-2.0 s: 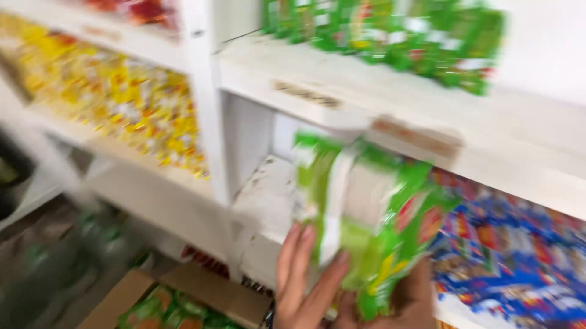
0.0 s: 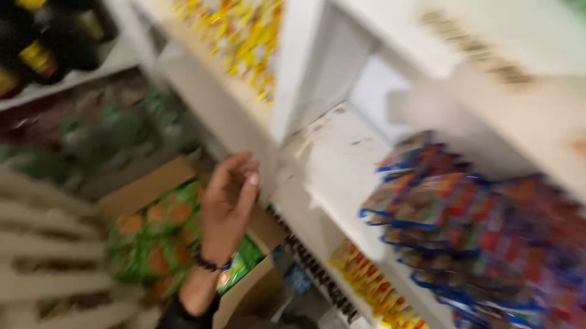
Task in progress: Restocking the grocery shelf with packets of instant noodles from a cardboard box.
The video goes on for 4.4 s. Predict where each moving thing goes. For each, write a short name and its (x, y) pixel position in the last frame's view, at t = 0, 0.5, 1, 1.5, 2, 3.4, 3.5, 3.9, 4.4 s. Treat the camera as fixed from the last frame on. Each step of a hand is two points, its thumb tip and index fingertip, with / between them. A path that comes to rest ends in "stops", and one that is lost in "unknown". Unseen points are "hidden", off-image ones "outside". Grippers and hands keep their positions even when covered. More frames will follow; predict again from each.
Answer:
bunch of green noodle packets: hidden (196, 223) (196, 223) (189, 224) (186, 222) outside hidden hidden outside
left hand: (256, 184)/(247, 160) (208, 292)/(203, 288) (205, 260)/(203, 261) (184, 237)/(179, 238) (186, 223)/(184, 234) outside/(543, 325) unknown
right hand: (461, 308)/(461, 292) (230, 256)/(228, 254) (210, 223)/(211, 214) (197, 219)/(195, 207) (195, 222)/(196, 217) outside unknown

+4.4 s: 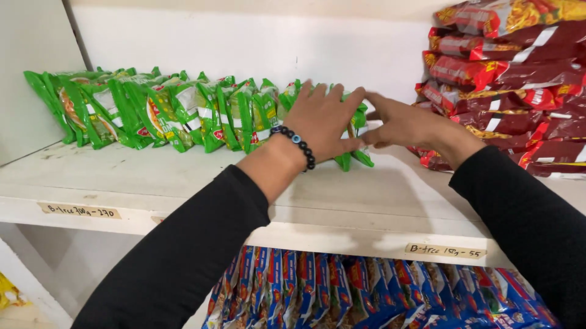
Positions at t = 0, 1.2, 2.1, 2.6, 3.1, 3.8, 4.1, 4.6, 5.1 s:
bunch of green noodle packets: (348, 128) hidden hidden hidden hidden (329, 130) stops
bunch of green noodle packets: outside outside outside outside outside outside (430, 169) (394, 115) (383, 131)
left hand: (350, 142)/(358, 88) outside outside outside outside outside (379, 250)/(343, 168) (388, 124)/(392, 73) (369, 126)/(376, 105)
right hand: (356, 143)/(357, 89) outside outside outside outside outside (417, 229)/(466, 162) (403, 136)/(406, 82) (389, 153)/(394, 93)

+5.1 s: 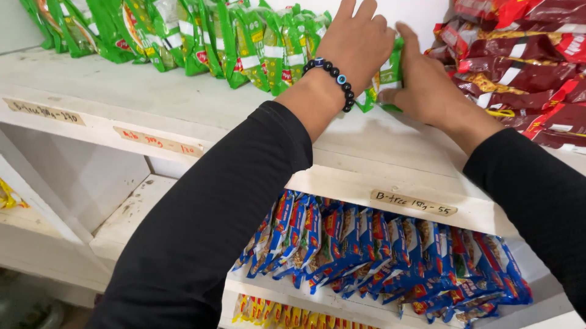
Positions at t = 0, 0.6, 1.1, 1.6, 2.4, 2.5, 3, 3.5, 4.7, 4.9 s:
bunch of green noodle packets: (383, 73) hidden hidden hidden hidden hidden hidden hidden (368, 29) (368, 29)
bunch of green noodle packets: outside outside outside outside outside outside outside (213, 307) (439, 57) (440, 62)
left hand: (367, 65)/(379, 38) (144, 206)/(115, 177) outside outside outside outside outside outside/(130, 319) (462, 19)/(426, 0) (447, 39)/(441, 1)
right hand: (385, 100)/(404, 24) (349, 219)/(357, 190) outside outside outside outside outside outside/(237, 285) (441, 46)/(458, 1) (435, 58)/(456, 24)

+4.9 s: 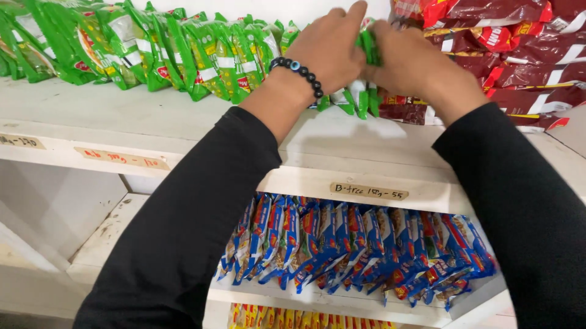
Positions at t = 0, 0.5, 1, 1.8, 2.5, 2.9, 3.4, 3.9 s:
left hand: (370, 48)/(362, 13) (355, 86)/(367, 30) outside/(220, 310) outside outside outside outside outside
right hand: (366, 65)/(380, 32) (378, 70)/(378, 54) (289, 326)/(289, 309) outside outside outside outside outside

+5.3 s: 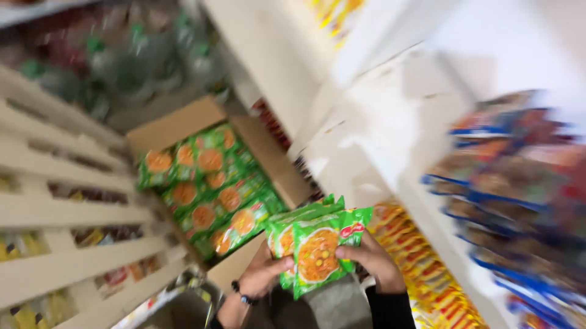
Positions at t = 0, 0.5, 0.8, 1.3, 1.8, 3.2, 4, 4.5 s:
bunch of green noodle packets: (316, 245) (457, 306) hidden hidden hidden hidden hidden hidden
left hand: (290, 262)/(292, 230) outside/(444, 320) unknown
right hand: (336, 251)/(327, 220) outside unknown

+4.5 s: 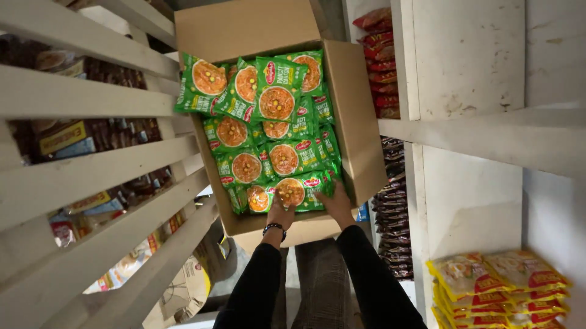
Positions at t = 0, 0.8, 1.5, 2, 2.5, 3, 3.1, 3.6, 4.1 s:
bunch of green noodle packets: (302, 192) (303, 229) outside hidden hidden hidden hidden hidden hidden
left hand: (295, 202)/(274, 188) (268, 197)/(281, 197) outside unknown
right hand: (316, 193)/(332, 179) (310, 237)/(319, 213) outside unknown

